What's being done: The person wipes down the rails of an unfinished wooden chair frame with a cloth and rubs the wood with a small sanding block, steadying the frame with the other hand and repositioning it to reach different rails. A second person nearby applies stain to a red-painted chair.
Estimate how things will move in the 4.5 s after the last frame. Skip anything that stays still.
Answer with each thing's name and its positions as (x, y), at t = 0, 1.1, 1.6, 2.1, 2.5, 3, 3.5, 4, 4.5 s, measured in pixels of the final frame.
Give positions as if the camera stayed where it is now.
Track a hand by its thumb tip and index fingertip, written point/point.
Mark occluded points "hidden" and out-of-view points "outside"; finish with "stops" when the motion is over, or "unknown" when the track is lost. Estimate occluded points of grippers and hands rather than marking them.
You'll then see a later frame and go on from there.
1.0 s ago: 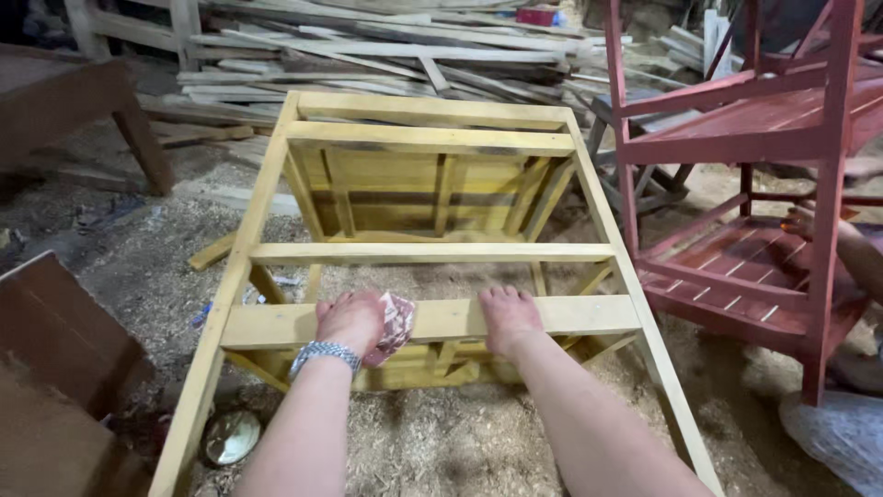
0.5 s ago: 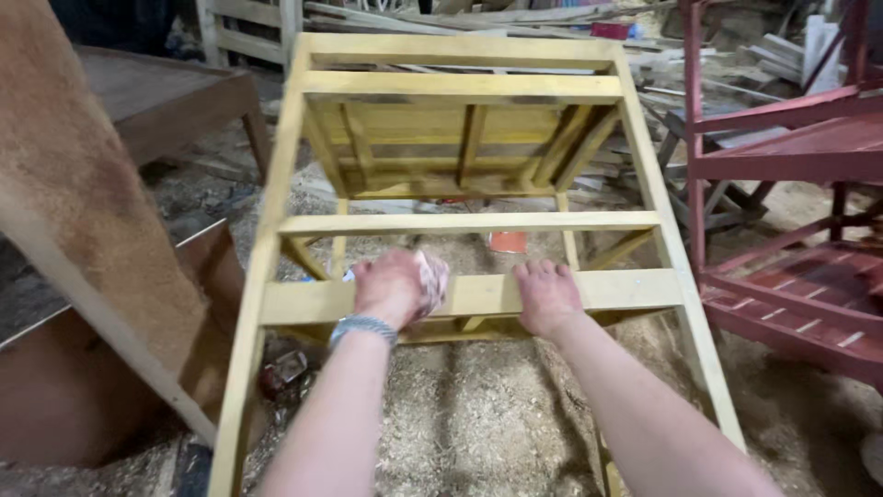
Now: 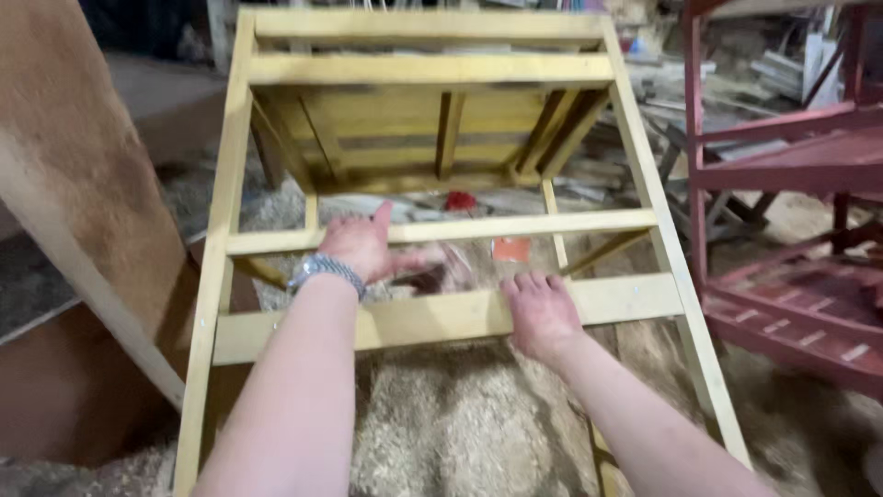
yellow wooden shelf frame: (448, 262) (507, 258) (516, 255) (524, 256) (553, 289) (528, 298) (522, 302) (529, 360) (524, 403)
left hand: (410, 254)/(384, 224) (466, 258)/(446, 229) (448, 258)/(445, 236) (458, 246)/(463, 225) (475, 259)/(481, 244) (463, 267)/(455, 241) (454, 261)/(452, 259) (486, 342)/(449, 320) (515, 402)/(450, 326)
right hand: (516, 329)/(508, 284) (594, 349)/(581, 304) (548, 293)/(578, 241) (577, 266)/(573, 233) (620, 296)/(631, 262) (590, 283)/(609, 256) (583, 294)/(603, 279) (618, 354)/(631, 315) (626, 413)/(655, 331)

